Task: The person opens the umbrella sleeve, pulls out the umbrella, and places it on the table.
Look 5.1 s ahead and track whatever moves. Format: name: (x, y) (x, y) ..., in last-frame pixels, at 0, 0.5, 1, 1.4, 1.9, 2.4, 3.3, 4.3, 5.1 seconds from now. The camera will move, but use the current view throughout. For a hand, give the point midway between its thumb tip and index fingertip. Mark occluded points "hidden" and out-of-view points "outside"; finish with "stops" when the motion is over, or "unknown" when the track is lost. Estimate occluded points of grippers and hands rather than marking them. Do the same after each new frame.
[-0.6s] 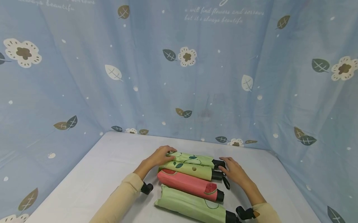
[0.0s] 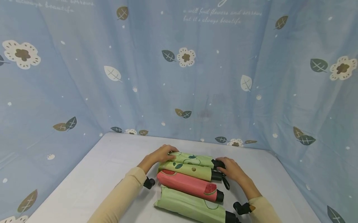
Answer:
black umbrella with yellow tip: (218, 164) (218, 163) (218, 164) (219, 163) (222, 158) stops
right hand: (216, 165) (216, 166) (216, 166) (216, 165) (218, 160) (219, 159) (221, 159) (216, 162) (222, 162)

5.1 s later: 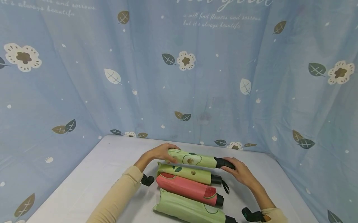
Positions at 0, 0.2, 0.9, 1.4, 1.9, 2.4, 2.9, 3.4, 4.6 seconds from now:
light green avocado-print sleeve: (192, 159) (192, 158) (191, 159) (190, 159) (190, 159) (189, 160) (188, 160) (187, 159) (184, 159)
black umbrella with yellow tip: (223, 163) (224, 163) (226, 164) (227, 164) (228, 165) (229, 165) (230, 165) (232, 166) (238, 167)
left hand: (178, 158) (178, 157) (177, 158) (176, 158) (175, 158) (175, 158) (174, 158) (173, 158) (170, 158)
right hand: (222, 165) (224, 165) (229, 166) (232, 167) (234, 168) (236, 168) (239, 168) (245, 169) (257, 172)

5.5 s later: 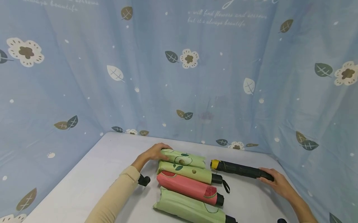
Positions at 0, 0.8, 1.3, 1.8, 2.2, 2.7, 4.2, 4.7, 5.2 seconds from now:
left hand: (169, 157) (169, 156) (167, 154) (165, 154) (164, 155) (163, 157) (171, 169) stops
right hand: (259, 175) (259, 177) (261, 179) (262, 178) (260, 175) (253, 173) (224, 174) (218, 178) (214, 180)

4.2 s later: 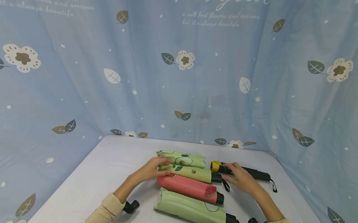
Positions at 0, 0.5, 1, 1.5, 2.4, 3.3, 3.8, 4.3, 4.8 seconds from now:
black umbrella with pink tip: (216, 178) (216, 178) (216, 177) (216, 178) (216, 176) (216, 174) (216, 172) stops
right hand: (222, 173) (217, 176) (213, 179) (213, 179) (212, 179) (212, 176) (212, 174) (213, 172) (211, 170)

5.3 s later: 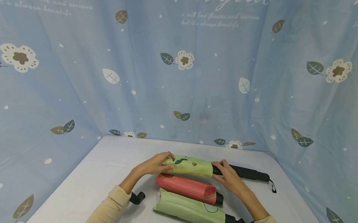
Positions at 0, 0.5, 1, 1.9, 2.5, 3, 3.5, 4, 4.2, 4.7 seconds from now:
black umbrella with pink tip: (217, 170) (217, 171) (216, 169) (219, 170) (220, 171) (221, 172) (224, 173) (228, 174) (232, 174) (239, 176)
right hand: (210, 172) (210, 170) (211, 171) (217, 172) (221, 173) (226, 175) (233, 176) (240, 178) (244, 178) (255, 183)

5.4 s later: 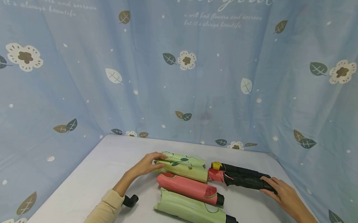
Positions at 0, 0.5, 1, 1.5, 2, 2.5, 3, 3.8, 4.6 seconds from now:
left hand: (164, 163) (162, 161) (158, 162) (159, 167) (164, 175) (168, 180) (168, 185) (171, 185) (170, 180)
right hand: (262, 187) (260, 186) (262, 188) (266, 188) (255, 187) (242, 190) (224, 199) (217, 201) (216, 188)

